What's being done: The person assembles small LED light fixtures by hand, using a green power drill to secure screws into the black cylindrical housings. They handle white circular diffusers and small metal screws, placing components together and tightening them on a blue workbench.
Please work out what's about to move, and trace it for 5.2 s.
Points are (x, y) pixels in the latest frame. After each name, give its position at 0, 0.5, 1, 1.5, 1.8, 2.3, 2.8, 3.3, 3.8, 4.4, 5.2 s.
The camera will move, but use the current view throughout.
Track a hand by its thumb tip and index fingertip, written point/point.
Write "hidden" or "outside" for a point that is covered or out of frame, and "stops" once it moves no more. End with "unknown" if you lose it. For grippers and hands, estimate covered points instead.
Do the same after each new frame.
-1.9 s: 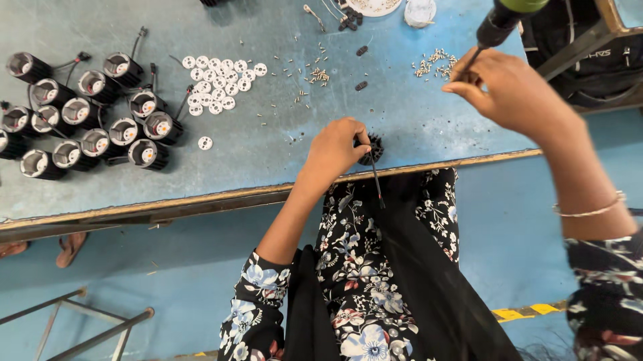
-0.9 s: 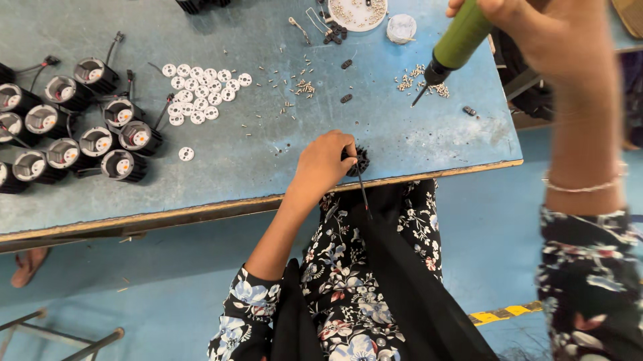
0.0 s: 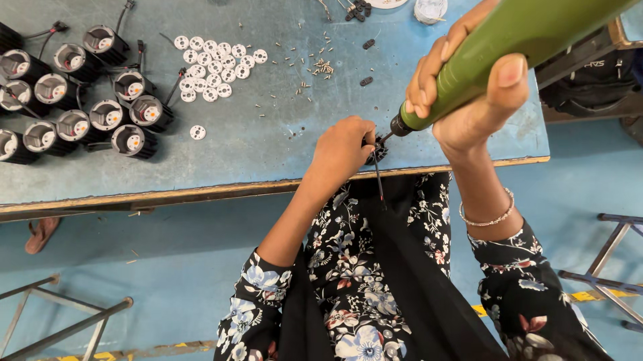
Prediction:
green power drill: (492, 50) (487, 54) (480, 54) (640, 50) outside outside outside (558, 87) (523, 87) (493, 53) (478, 52)
left hand: (370, 150)/(365, 144) (372, 149)/(366, 145) (372, 147)/(366, 144) (384, 138)/(380, 127) (428, 80)/(424, 76) (421, 70)/(419, 68) (414, 128)/(406, 119) (380, 166)/(373, 142) (378, 164)/(371, 138) (352, 166)/(375, 126) (382, 168)/(375, 142)
right hand: (520, 64)/(454, 57) (489, 83)/(441, 69) (504, 69)/(444, 58) outside/(594, 55) outside/(633, 93) outside/(588, 109) outside/(603, 98) outside/(528, 91) outside/(510, 86) (546, 62)/(466, 56) (518, 66)/(451, 58)

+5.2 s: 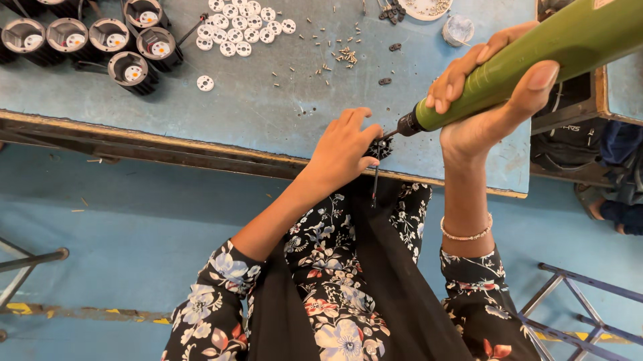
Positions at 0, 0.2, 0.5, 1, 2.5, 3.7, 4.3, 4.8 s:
green power drill: (517, 65) (513, 67) (524, 68) (508, 74) (535, 69) (523, 62) stops
left hand: (375, 164)/(376, 137) (373, 161)/(378, 135) (376, 167)/(382, 122) (372, 161)/(369, 122) (376, 166)/(372, 134) (375, 162)/(377, 129) (376, 164)/(372, 133) (380, 166)/(379, 132)
right hand: (555, 83)/(486, 67) (549, 81)/(481, 69) (557, 85)/(487, 69) (545, 92)/(476, 72) (575, 80)/(495, 68) (568, 72)/(474, 65) (571, 74)/(475, 63) (565, 77)/(469, 70)

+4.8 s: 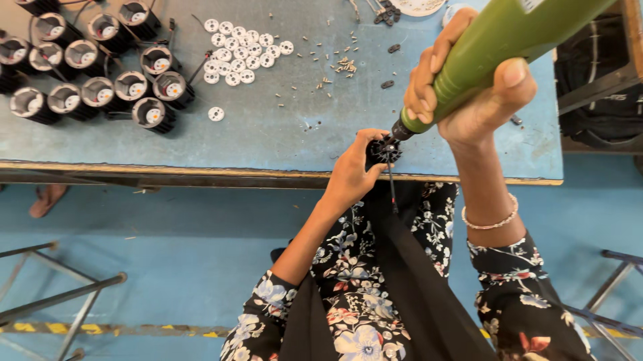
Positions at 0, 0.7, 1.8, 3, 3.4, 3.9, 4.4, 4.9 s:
green power drill: (487, 52) (484, 56) (477, 73) (499, 71) (493, 75) (496, 74) (496, 72) (504, 72)
right hand: (524, 66)/(444, 67) (536, 64)/(451, 65) (454, 75)/(443, 80) (531, 66)/(484, 65) (537, 78)/(482, 63) (546, 77)/(488, 64) (544, 75)/(484, 67) (546, 83)/(487, 68)

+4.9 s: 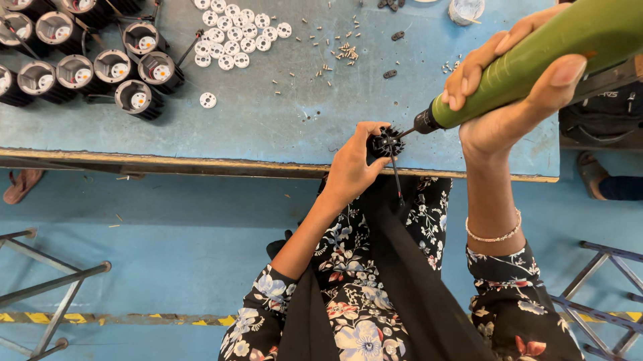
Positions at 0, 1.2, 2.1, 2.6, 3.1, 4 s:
green power drill: (527, 65) (531, 60) (565, 66) (565, 65) (519, 60) hidden
black cylindrical LED housing: (385, 142) (387, 143) (384, 143) (386, 142) (385, 138) outside
left hand: (392, 159)/(381, 126) (391, 162)/(381, 121) (392, 159)/(376, 125) (394, 158)/(378, 126) (395, 156)/(376, 122) outside
right hand: (577, 79)/(506, 60) (479, 58)/(490, 69) (479, 58)/(491, 67) (461, 86)/(479, 55) (446, 72)/(458, 64) (377, 132)/(389, 112)

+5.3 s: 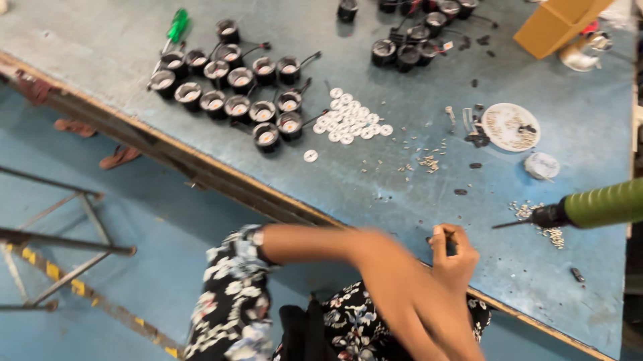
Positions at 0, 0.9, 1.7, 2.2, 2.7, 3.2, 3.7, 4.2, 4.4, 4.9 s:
black cylindrical LED housing: (383, 52) (381, 44) (475, 253) (444, 225) (475, 252) (484, 283) (477, 255) (465, 257) stops
left hand: outside (399, 49)/(384, 37) (444, 250)/(470, 211) (429, 211)/(444, 194) (478, 262)/(487, 253) (480, 296)/(481, 276) (478, 281)/(479, 222) (453, 251)/(453, 233) (455, 252)/(454, 238) (450, 253)/(450, 246)
right hand: (439, 227)/(439, 228) (444, 234)/(446, 234) (470, 263)/(483, 251) (479, 276)/(476, 274) (495, 287)/(497, 272) (480, 280)/(483, 262) (484, 250)/(480, 246) (475, 247)/(468, 241) (473, 246)/(466, 240) (468, 250)/(469, 248)

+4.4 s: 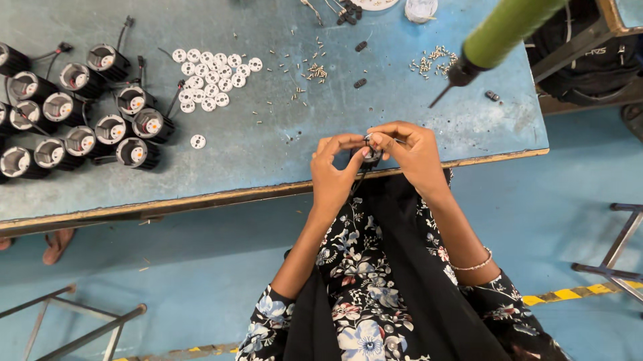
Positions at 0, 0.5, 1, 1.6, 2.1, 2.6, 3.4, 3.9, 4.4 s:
black cylindrical LED housing: (368, 154) (367, 157) (365, 161) (360, 143) (359, 147) (358, 153) (359, 150) (360, 146) (357, 143)
left hand: (366, 151)/(359, 139) (363, 155)/(361, 147) (365, 159)/(365, 149) (372, 161)/(354, 128) (361, 140)/(346, 116) (359, 146)/(354, 128) (353, 141)/(352, 139) (352, 143)/(354, 141) (354, 142)/(353, 133)
right hand: (378, 137)/(372, 134) (378, 141)/(378, 138) (375, 150)/(370, 139) (375, 138)/(371, 129) (367, 135)/(363, 128) (367, 143)/(363, 128) (371, 152)/(365, 130) (374, 159)/(364, 136) (371, 140)/(365, 132)

